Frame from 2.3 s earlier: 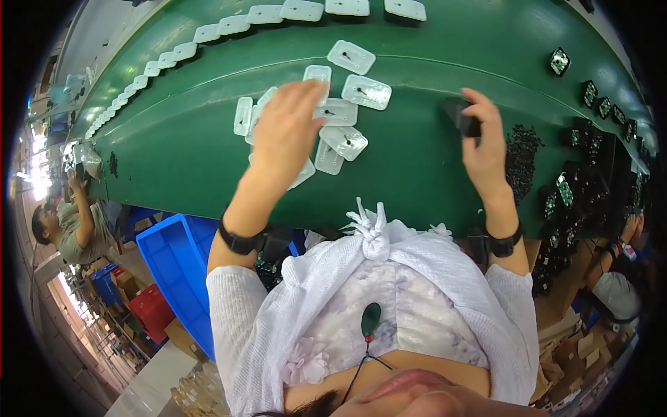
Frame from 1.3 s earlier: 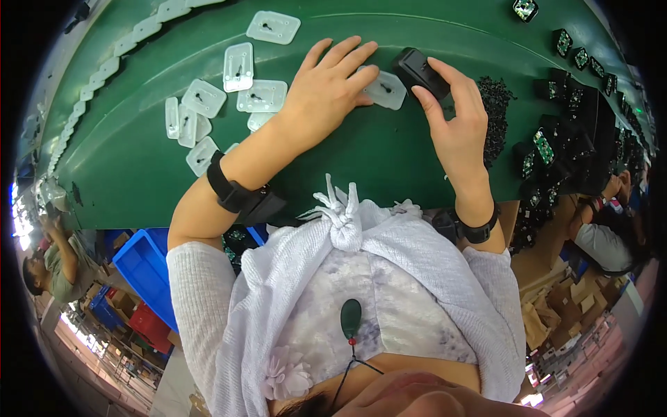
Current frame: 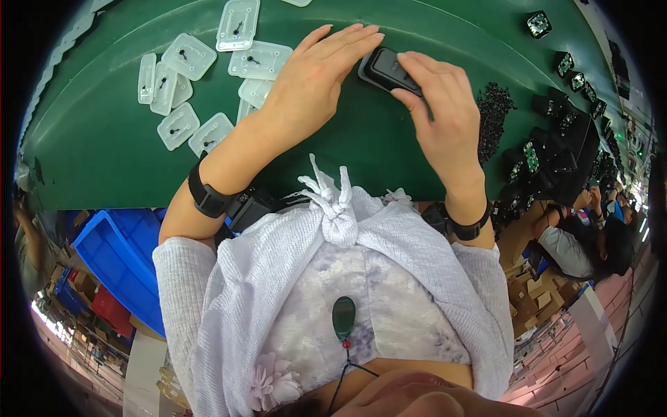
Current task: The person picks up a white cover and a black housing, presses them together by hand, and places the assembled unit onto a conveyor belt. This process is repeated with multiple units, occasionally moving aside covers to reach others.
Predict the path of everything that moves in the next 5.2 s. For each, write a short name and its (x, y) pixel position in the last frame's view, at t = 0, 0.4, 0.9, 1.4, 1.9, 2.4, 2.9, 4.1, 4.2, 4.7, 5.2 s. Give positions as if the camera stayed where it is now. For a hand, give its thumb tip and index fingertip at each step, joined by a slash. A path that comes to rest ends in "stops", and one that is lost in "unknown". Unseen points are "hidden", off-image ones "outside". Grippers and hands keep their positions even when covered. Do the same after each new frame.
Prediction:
white plastic cover: (367, 69) (379, 69) (396, 70) (416, 72) outside outside outside stops
black housing: (393, 71) (382, 72) (386, 70) (419, 54) outside outside outside stops
white plastic cover: (297, 2) (297, 2) (297, 2) (297, 2) (297, 2) outside (352, 29) (337, 54) (337, 44) (368, 57) hidden
black housing: (538, 24) (538, 24) (538, 24) (538, 24) (538, 24) (538, 24) (516, 7) (454, 62) (449, 63) (409, 58) (377, 60)
left hand: (339, 62)/(381, 39) (328, 78)/(382, 53) (338, 87)/(381, 49) (387, 68)/(378, 38) (309, 21)/outside (269, 8)/outside (334, 57)/(366, 18) (310, 55)/(368, 50) (302, 35)/(357, 23) (344, 58)/(368, 31) (313, 64)/(369, 45)
right hand: (402, 89)/(407, 56) (393, 91)/(389, 59) (391, 85)/(390, 56) (420, 54)/(418, 22) outside outside (508, 6)/outside (450, 76)/(463, 51) (446, 77)/(459, 52) (411, 79)/(424, 47) (387, 77)/(383, 45)

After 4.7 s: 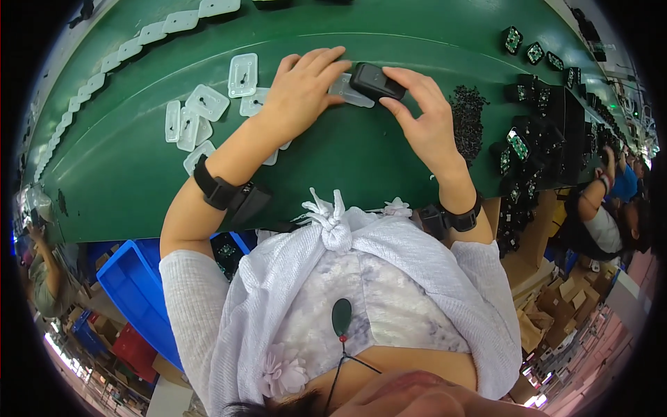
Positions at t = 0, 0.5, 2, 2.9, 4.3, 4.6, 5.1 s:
white plastic cover: (351, 91) hidden outside stops
black housing: (377, 82) (356, 90) outside stops
white plastic cover: (243, 75) (243, 75) (239, 76) (254, 78) (331, 73) (339, 66) (353, 56)
black housing: (512, 40) (512, 40) (512, 40) (421, 54) (357, 70) (339, 73) (344, 70)
left hand: (332, 96)/(346, 69) (308, 104)/(348, 80) (246, 81)/(228, 55) (227, 83)/(246, 58) (313, 78)/(338, 47) (297, 87)/(333, 58) (306, 90)/(334, 59)
right hand: (386, 100)/(388, 70) (368, 103)/(358, 77) outside (423, 59)/(432, 41) (376, 81)/(370, 51) (359, 80)/(345, 55) (361, 78)/(343, 53)

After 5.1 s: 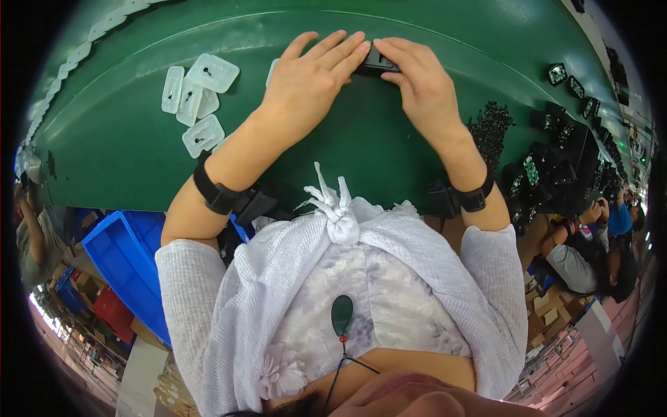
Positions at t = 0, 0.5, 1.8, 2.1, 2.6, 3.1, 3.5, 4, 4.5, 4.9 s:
white plastic cover: (393, 49) (411, 40) outside stops
black housing: (379, 59) (399, 16) outside outside hidden hidden hidden hidden hidden hidden
white plastic cover: (273, 72) (273, 72) (352, 52) (359, 65) (404, 71) (411, 64) (417, 58) (426, 50) (462, 4) outside
black housing: (557, 73) (557, 73) (547, 68) (530, 37) (460, 64) (400, 70) (405, 69) (416, 21) (435, 5) outside
white plastic cover: (299, 121) (299, 121) (299, 121) (299, 121) (299, 121) (299, 121) (299, 121) (299, 121) (330, 101) (357, 81)
left hand: (330, 71)/(369, 44) (387, 70)/(377, 53) (321, 58)/(346, 28) (313, 58)/(362, 49) (373, 74)/(393, 48) (340, 68)/(391, 49) (350, 72)/(395, 54) (399, 67)/(392, 57) (314, 127)/(332, 83) (332, 100)/(345, 61)
right hand: (393, 70)/(381, 41) (413, 36)/(418, 5) (544, 44)/(558, 59) (529, 33)/(528, 21) (458, 77)/(470, 54) (409, 83)/(410, 54) (410, 84)/(410, 56) (423, 58)/(428, 20) outside outside

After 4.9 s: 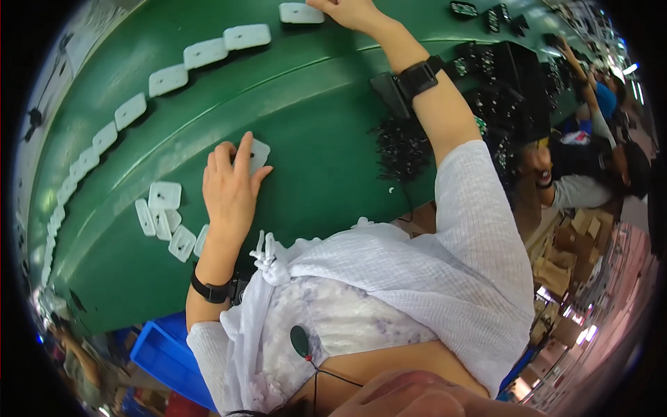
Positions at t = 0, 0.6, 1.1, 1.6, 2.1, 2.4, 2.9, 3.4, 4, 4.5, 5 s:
white plastic cover: (255, 155) (266, 158) (309, 151) (312, 149) (298, 151) (321, 171) (303, 153) (287, 145) (310, 152) (318, 161) (298, 110)
black housing: hidden (449, 57) (347, 81) (345, 82) (326, 102) (366, 81) (336, 118) (307, 131) (344, 108) (350, 105) (366, 97)
left hand: (262, 169)/(252, 135) (233, 154)/(258, 127) (284, 150)/(298, 121) (301, 151)/(324, 125) (283, 156)/(286, 126) (322, 176)/(350, 157) (291, 159)/(292, 129) (270, 142)/(258, 121) (293, 155)/(302, 119) (310, 172)/(326, 138) (299, 132)/(281, 85)
right hand: (318, 0)/outside (445, 66)/(438, 45) (357, 86)/(358, 64) (350, 93)/(348, 70) (334, 115)/(332, 89) (368, 93)/(372, 67) (346, 132)/(341, 103) (315, 144)/(313, 120) (347, 115)/(350, 95) (354, 113)/(356, 93) (371, 108)/(375, 85)

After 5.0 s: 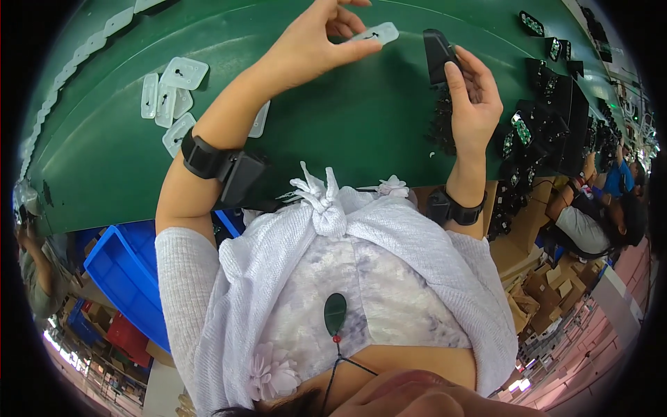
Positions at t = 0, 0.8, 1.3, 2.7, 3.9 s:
white plastic cover: (374, 35) hidden hidden outside outside
black housing: (441, 56) (353, 60) (361, 49) outside hidden
white plastic cover: (258, 120) (258, 120) (258, 120) (256, 108) (334, 59)
left hand: (375, 51)/(375, 2) (300, 69)/(344, 40) (340, 63)/(352, 28) (259, 126)/(249, 85) (316, 74)/(325, 38)
right hand: (447, 66)/(456, 49) (368, 64)/(357, 42) (366, 45)/(363, 28) outside (409, 52)/(411, 23)

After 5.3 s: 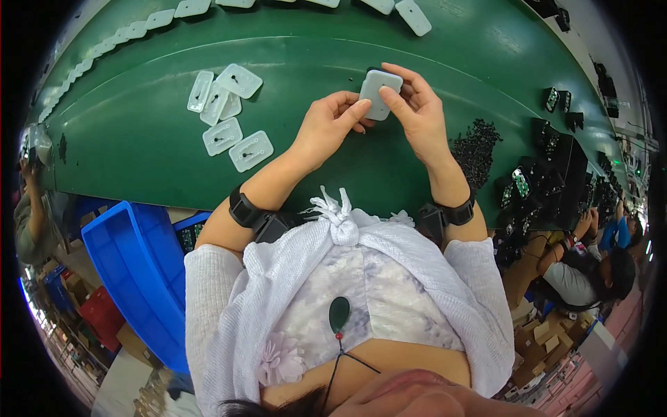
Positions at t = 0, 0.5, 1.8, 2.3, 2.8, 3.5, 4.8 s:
white plastic cover: (379, 94) (456, 43) (453, 29) stops
black housing: (373, 71) (446, 33) (435, 33) hidden hidden hidden hidden
white plastic cover: (251, 151) (251, 151) (288, 112) (376, 128) hidden hidden (456, 35)
black housing: hidden hidden (501, 172) (432, 113) (380, 124) (392, 123) (449, 45)
left hand: (369, 102)/(369, 104) (259, 136)/(252, 114) (258, 103)/(301, 96) (351, 132)/(372, 107) (349, 122)/(377, 101) (364, 131)/(378, 103) (231, 98)/(257, 66)
right hand: (382, 91)/(383, 65) (458, 37)/(452, 24) (493, 181)/(509, 160) (434, 125)/(441, 100) (390, 140)/(390, 113) (393, 133)/(393, 107) (456, 31)/(455, 23)

